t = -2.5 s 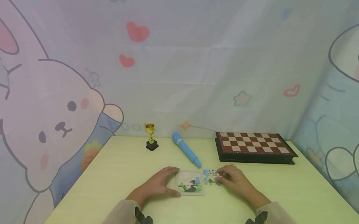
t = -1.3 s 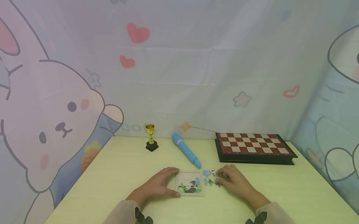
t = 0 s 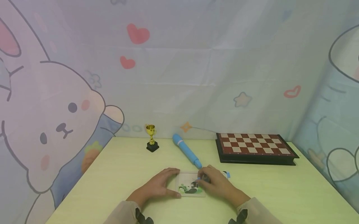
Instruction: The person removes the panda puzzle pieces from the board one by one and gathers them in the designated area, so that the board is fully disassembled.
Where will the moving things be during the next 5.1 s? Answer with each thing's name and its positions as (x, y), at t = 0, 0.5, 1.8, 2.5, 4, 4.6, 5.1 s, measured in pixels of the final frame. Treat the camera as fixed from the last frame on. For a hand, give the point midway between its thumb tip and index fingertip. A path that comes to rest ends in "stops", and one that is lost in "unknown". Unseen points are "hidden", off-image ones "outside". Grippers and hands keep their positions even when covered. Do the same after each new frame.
panda puzzle edge piece, blue and black: (197, 182) (197, 181) (232, 184) stops
right hand: (195, 175) (196, 174) (228, 176) (226, 176) (191, 178) (180, 183) (180, 182)

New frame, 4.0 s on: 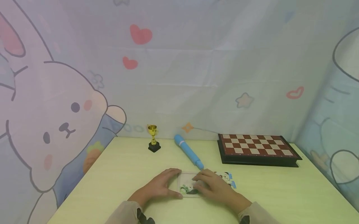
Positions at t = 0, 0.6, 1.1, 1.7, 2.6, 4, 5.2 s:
panda puzzle corner piece, green leaves: (185, 189) (185, 189) (185, 189) (184, 188) (184, 188) (211, 193) (212, 194)
right hand: (192, 179) (181, 183) (181, 183) (181, 182) (180, 181) (206, 186) (207, 188)

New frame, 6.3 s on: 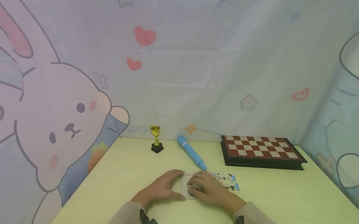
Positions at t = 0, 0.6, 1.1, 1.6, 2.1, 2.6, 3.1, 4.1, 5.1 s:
panda puzzle edge piece, black and green: (194, 191) (193, 191) (194, 191) (193, 191) (193, 190) (192, 190) (192, 190) (220, 189) (226, 197)
right hand: (187, 183) (189, 187) (189, 187) (189, 186) (188, 186) (188, 185) (189, 184) (218, 183) (221, 192)

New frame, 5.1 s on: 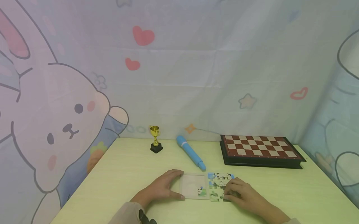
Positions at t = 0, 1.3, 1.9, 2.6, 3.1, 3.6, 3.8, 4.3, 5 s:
panda puzzle corner piece, green and blue: (202, 191) (202, 191) (202, 190) (201, 190) (201, 189) (201, 189) (201, 188) (211, 186) (241, 196)
right hand: (221, 192) (201, 183) (197, 185) (198, 185) (198, 183) (198, 182) (198, 181) (207, 178) (236, 187)

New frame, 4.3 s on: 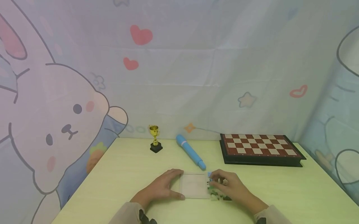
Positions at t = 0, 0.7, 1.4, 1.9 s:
panda puzzle corner piece, green and blue: (211, 185) (241, 195) stops
right hand: (207, 177) (236, 186) stops

